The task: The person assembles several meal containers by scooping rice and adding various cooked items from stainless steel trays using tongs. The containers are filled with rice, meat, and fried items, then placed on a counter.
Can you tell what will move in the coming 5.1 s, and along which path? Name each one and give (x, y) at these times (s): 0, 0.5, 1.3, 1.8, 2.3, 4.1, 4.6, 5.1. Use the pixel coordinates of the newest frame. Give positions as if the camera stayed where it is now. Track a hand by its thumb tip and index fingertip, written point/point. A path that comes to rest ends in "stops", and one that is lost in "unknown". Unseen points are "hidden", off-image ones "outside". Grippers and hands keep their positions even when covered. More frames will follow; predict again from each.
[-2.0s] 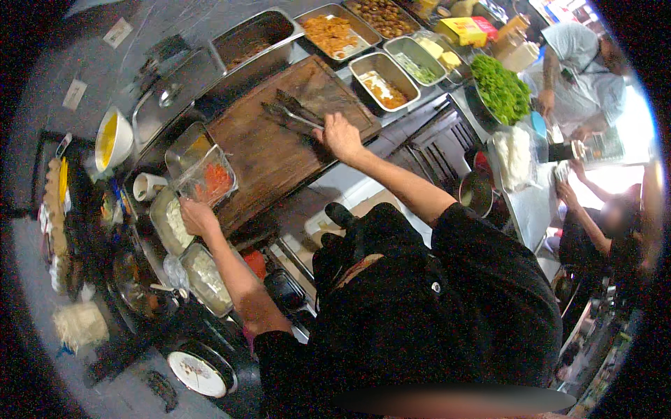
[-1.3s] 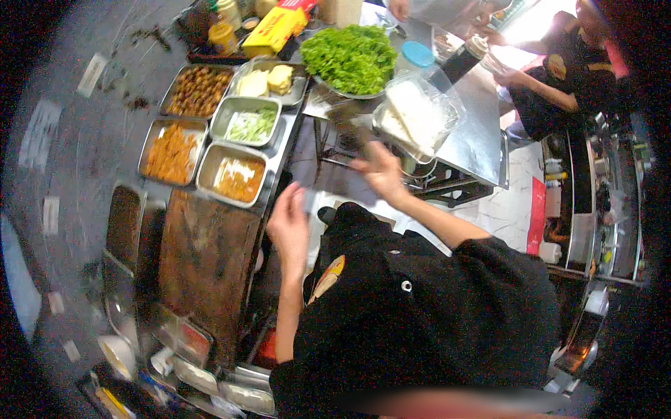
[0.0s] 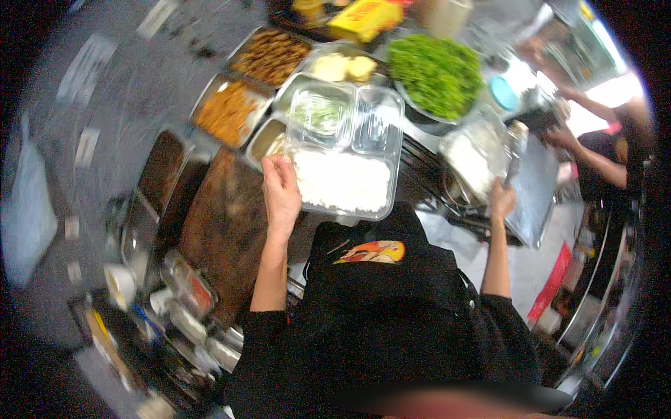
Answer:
metal tongs: (514, 157) (541, 167) (237, 171) (316, 26) (300, 36) (295, 27) (276, 42) (262, 66)
clear compartment container with rice: (343, 150) (244, 210) (211, 275) (235, 184) (259, 119) (271, 101) (278, 95) (282, 100)
clear compartment container with rice: (482, 152) (494, 156) (232, 205) (226, 203) (221, 200) stops
left hand: (287, 156)/(285, 161) (216, 241)/(221, 232) (189, 308)/(198, 293) (195, 215)/(209, 201) (219, 134)/(236, 129) (234, 109)/(249, 109) (241, 101)/(256, 101) (243, 108)/(258, 108)
right hand: (500, 176)/(506, 186) (515, 173)/(515, 176) (268, 185)/(268, 168) (324, 31)/(335, 18) (314, 33)/(317, 29) (316, 19)/(309, 15) (301, 25)/(287, 23) (285, 40)/(275, 38)

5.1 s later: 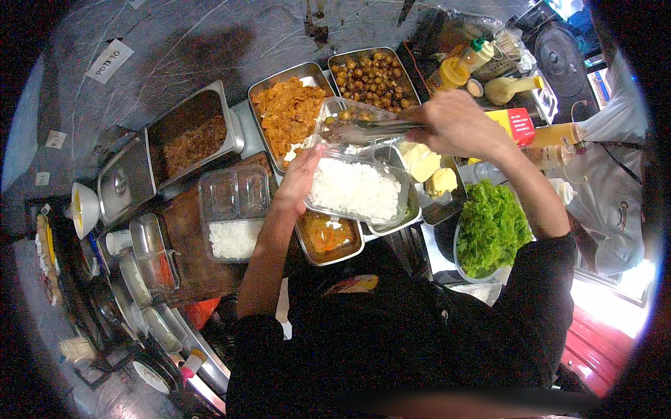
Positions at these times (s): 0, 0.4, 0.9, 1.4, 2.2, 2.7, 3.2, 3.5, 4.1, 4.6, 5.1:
metal tongs: (377, 130) (422, 61) (323, 70) (427, 98) (221, 230) (258, 190) (261, 176) (303, 161) (313, 170) (425, 113) (407, 102)
clear compartment container with rice: (360, 162) (340, 171) (272, 221) (199, 260) (222, 270) (196, 285) (185, 278) (208, 259) (209, 226) stops
clear compartment container with rice: (237, 214) (237, 214) (237, 214) (237, 214) (237, 214) (237, 214) (232, 219) (264, 222) (278, 234) (290, 204) (299, 187)
left hand: (318, 144)/(332, 149) (289, 164)/(306, 162) (226, 225)/(240, 214) (160, 280)/(175, 264) (181, 276)/(196, 259) (162, 295)/(170, 278) (152, 292)/(161, 277) (170, 268)/(183, 260) (249, 247)/(250, 221) (234, 219)/(258, 200) (249, 194)/(271, 179)
right hand: (423, 130)/(414, 113) (458, 75)/(457, 65) (394, 71)/(390, 46) (447, 101)/(453, 96) (262, 225)/(247, 205) (287, 223)/(293, 201) (277, 215)/(288, 196) (325, 207)/(330, 185) (334, 225)/(346, 202) (451, 126)/(448, 108) (438, 107)/(440, 106)

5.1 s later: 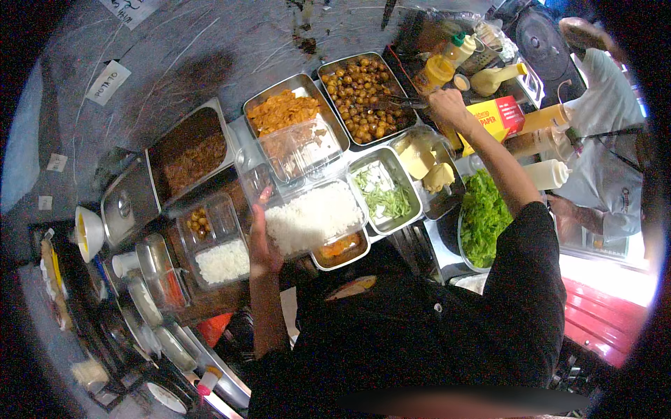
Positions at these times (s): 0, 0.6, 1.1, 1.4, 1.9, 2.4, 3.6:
metal tongs: (398, 103) (401, 97) (423, 86) (406, 86) (384, 108) (422, 110) (395, 106)
clear compartment container with rice: (301, 194) (338, 166) (340, 164) (334, 167) (341, 168) (330, 175) (340, 172)
left hand: (253, 204)/(273, 189) (290, 161)/(307, 153) (293, 162)/(309, 154) (286, 168)/(305, 159) (297, 164)/(313, 157) (279, 173)/(296, 164) (292, 171)/(309, 162)
right hand: (428, 104)/(430, 104) (440, 115)/(434, 93) (447, 101)/(453, 94) (427, 94)/(430, 95) (421, 119)/(416, 96) (437, 111)/(443, 111) (436, 121)/(423, 96)

